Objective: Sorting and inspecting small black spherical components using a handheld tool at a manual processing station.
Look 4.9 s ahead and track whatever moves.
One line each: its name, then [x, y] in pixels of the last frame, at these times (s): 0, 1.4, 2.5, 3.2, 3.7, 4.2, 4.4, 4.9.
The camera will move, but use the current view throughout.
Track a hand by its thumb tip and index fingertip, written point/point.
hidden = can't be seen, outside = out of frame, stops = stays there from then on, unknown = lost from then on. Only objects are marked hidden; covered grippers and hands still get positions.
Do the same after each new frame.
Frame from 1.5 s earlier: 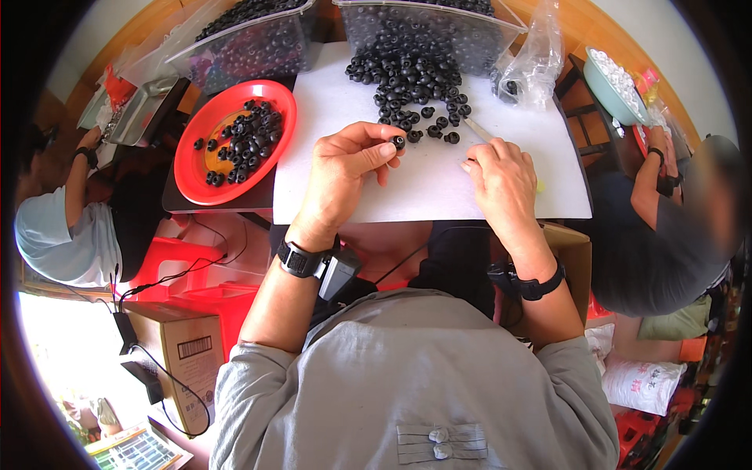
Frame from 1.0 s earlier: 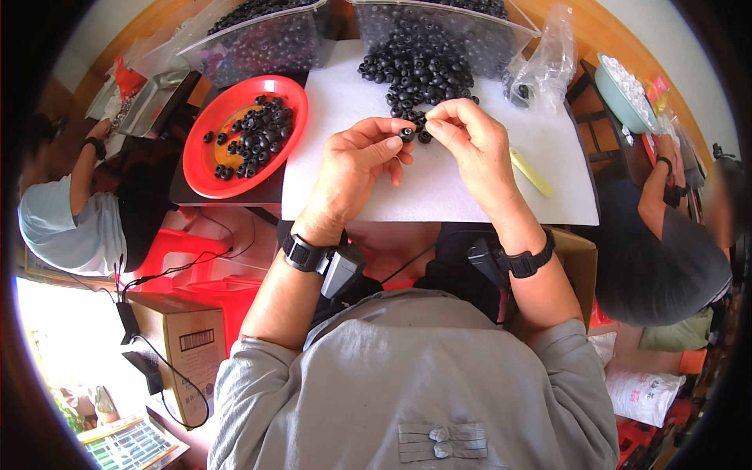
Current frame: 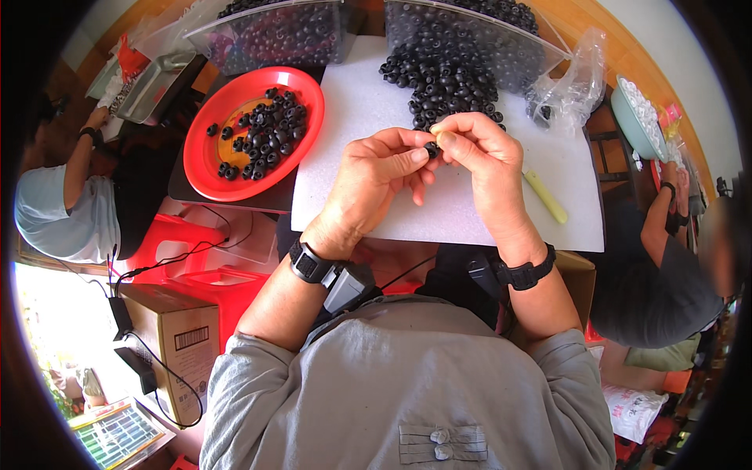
left hand: [421, 148]/[432, 143] [424, 152]/[432, 146] [414, 151]/[423, 143] [409, 151]/[419, 144] stops
right hand: [441, 134]/[438, 133] [433, 141]/[445, 146] [440, 143]/[443, 145] [433, 146]/[436, 142] [438, 148]/[440, 147] [440, 150]/[444, 150] [440, 148]/[442, 148] [437, 149]/[438, 146]

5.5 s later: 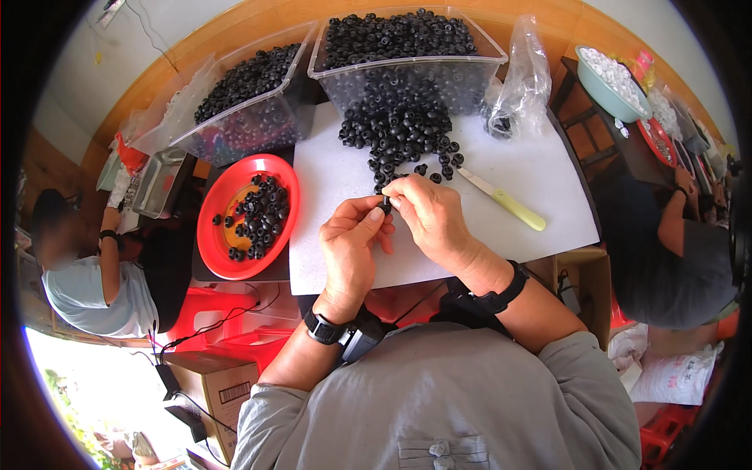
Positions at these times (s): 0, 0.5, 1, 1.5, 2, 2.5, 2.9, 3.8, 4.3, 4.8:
small black plastic bead: [385, 206] [385, 203] [369, 206] [373, 202] [389, 201] [392, 200] [388, 203] [383, 217] [380, 232] hidden
left hand: [377, 209]/[382, 199] [378, 207]/[382, 198] [360, 207]/[366, 195] [360, 205]/[367, 192] [377, 202]/[383, 191] [383, 201]/[394, 199] [380, 209]/[392, 204] [370, 215]/[388, 218] [358, 236]/[361, 220] [363, 241]/[373, 227]
right hand: [400, 198]/[394, 194] [396, 193]/[394, 190] [378, 195]/[383, 192] [381, 206]/[383, 188] [386, 206]/[395, 192] [386, 209]/[398, 190] [389, 210]/[398, 194] [380, 221]/[393, 212] [384, 237]/[384, 224] [382, 219]/[380, 218]

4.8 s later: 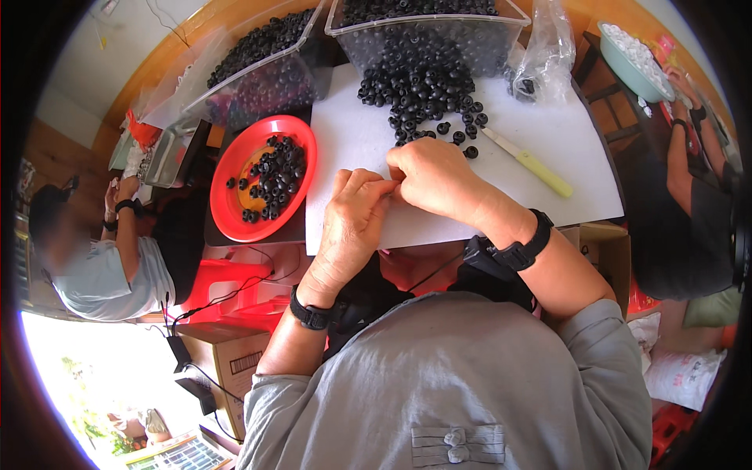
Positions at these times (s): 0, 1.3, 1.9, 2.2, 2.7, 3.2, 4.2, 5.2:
small black plastic bead: hidden hidden hidden [407, 187] [402, 188] [403, 190] [399, 174] [401, 167]
left hand: [383, 201]/[394, 186] [397, 187]/[402, 177] [401, 192]/[407, 179] [397, 193]/[406, 178] [392, 192]/[404, 176] [396, 192]/[403, 180] [385, 171]/[394, 155] [401, 174]/[406, 153]
right hand: [402, 178]/[400, 178] [413, 179]/[420, 177] [417, 178]/[424, 180] [414, 179]/[422, 180] [419, 176]/[420, 181] [413, 182]/[416, 180] [408, 170]/[414, 173] [492, 185]/[500, 173]

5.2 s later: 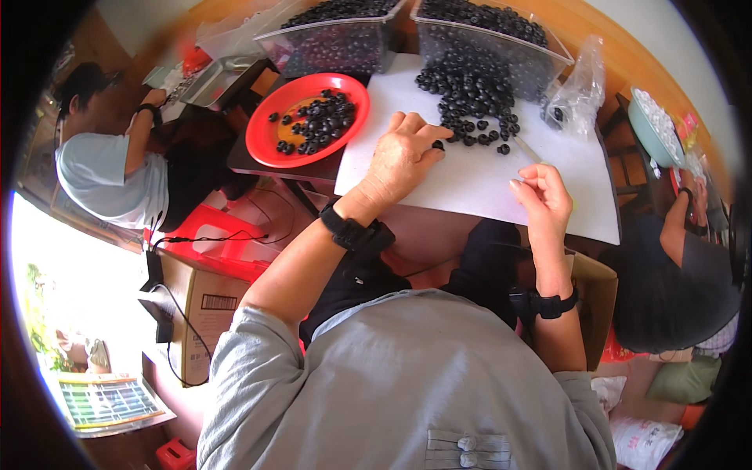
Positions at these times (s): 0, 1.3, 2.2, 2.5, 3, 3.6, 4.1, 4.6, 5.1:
small knife with pale yellow-green handle: [538, 163] [538, 163] [538, 163] [538, 163] [538, 163] [538, 163] [540, 165] [553, 169] [534, 154]
left hand: [435, 153]/[445, 136] [623, 467]/[614, 441] [665, 350]/[665, 339] [663, 358]/[665, 344] [642, 371]/[649, 354] [442, 144]/[432, 139] [432, 153]/[439, 140] [437, 159]/[431, 146] [432, 149]/[436, 142]
right hand: [511, 184]/[521, 175] [529, 187]/[534, 182] [517, 183]/[521, 179] [527, 187]/[531, 182] [539, 195]/[543, 189] [512, 190]/[519, 189] [538, 171]/[544, 164] [555, 168]/[554, 163] [529, 145]/[529, 147]

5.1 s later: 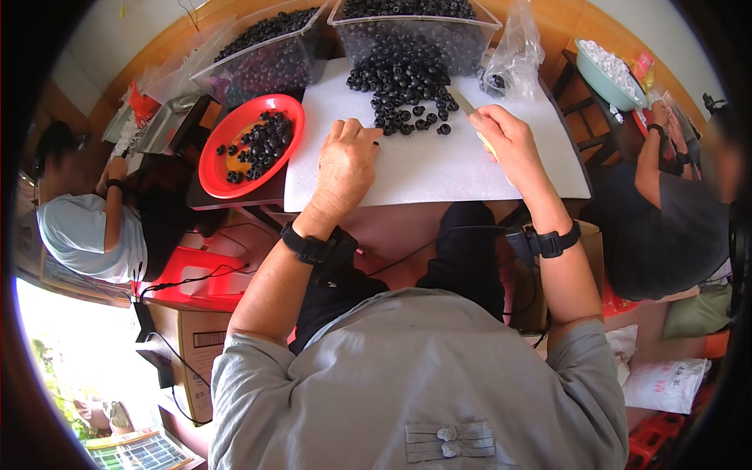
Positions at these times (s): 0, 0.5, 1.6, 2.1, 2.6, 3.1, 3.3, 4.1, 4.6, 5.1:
small black plastic bead: [376, 143] [367, 141] [404, 114] [405, 116] [403, 118] [404, 118] [404, 118] [402, 121] hidden hidden
small knife with pale yellow-green handle: [479, 127] [439, 105] [441, 121] [441, 124] [438, 129] [445, 125] [443, 127] [438, 136] [500, 122] [498, 127]
left hand: [374, 146]/[377, 138] [368, 143]/[371, 136] [394, 111]/[414, 102] [399, 116]/[413, 104] [397, 118]/[412, 109] [397, 115]/[412, 106] [396, 118]/[413, 107] [397, 121]/[411, 112] [279, 123]/[285, 109] [432, 133]/[440, 124]
right hand: [472, 119]/[473, 122] [432, 102]/[433, 96] [425, 107]/[443, 127] [423, 112]/[443, 132] [421, 117]/[442, 136] [430, 111]/[447, 131] [424, 115]/[445, 134] [417, 123]/[442, 137] [485, 116]/[491, 121] [490, 121]/[495, 126]

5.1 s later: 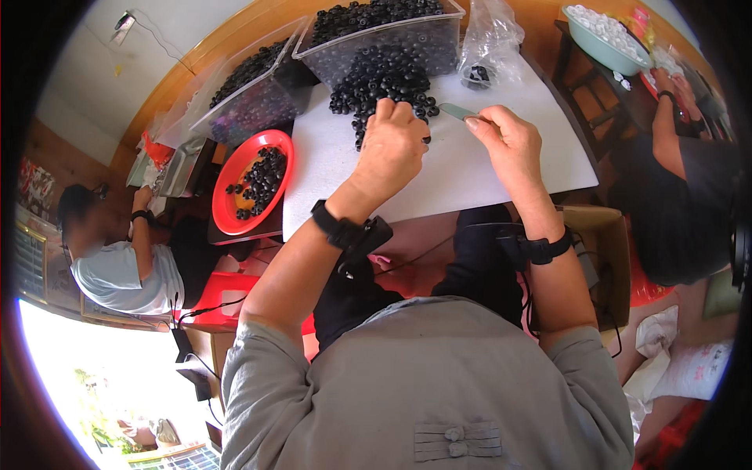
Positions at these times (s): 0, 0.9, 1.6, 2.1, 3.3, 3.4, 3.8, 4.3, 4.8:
small knife with pale yellow-green handle: [482, 125] [437, 140] [429, 139] [427, 142] [424, 147] stops
small black plastic bead: [427, 139] [377, 126] [385, 136] [384, 141] [378, 145] stops
left hand: [417, 143]/[423, 133] [371, 127]/[386, 117] [378, 137]/[395, 125] [376, 140]/[393, 127] [371, 145]/[389, 132] stops
right hand: [471, 120]/[479, 124] [407, 130]/[432, 140] [411, 133]/[431, 142] [405, 135]/[431, 147] [403, 140]/[429, 150] [403, 140]/[430, 150] [402, 141]/[429, 151] [401, 143]/[431, 154] [401, 147]/[426, 155]

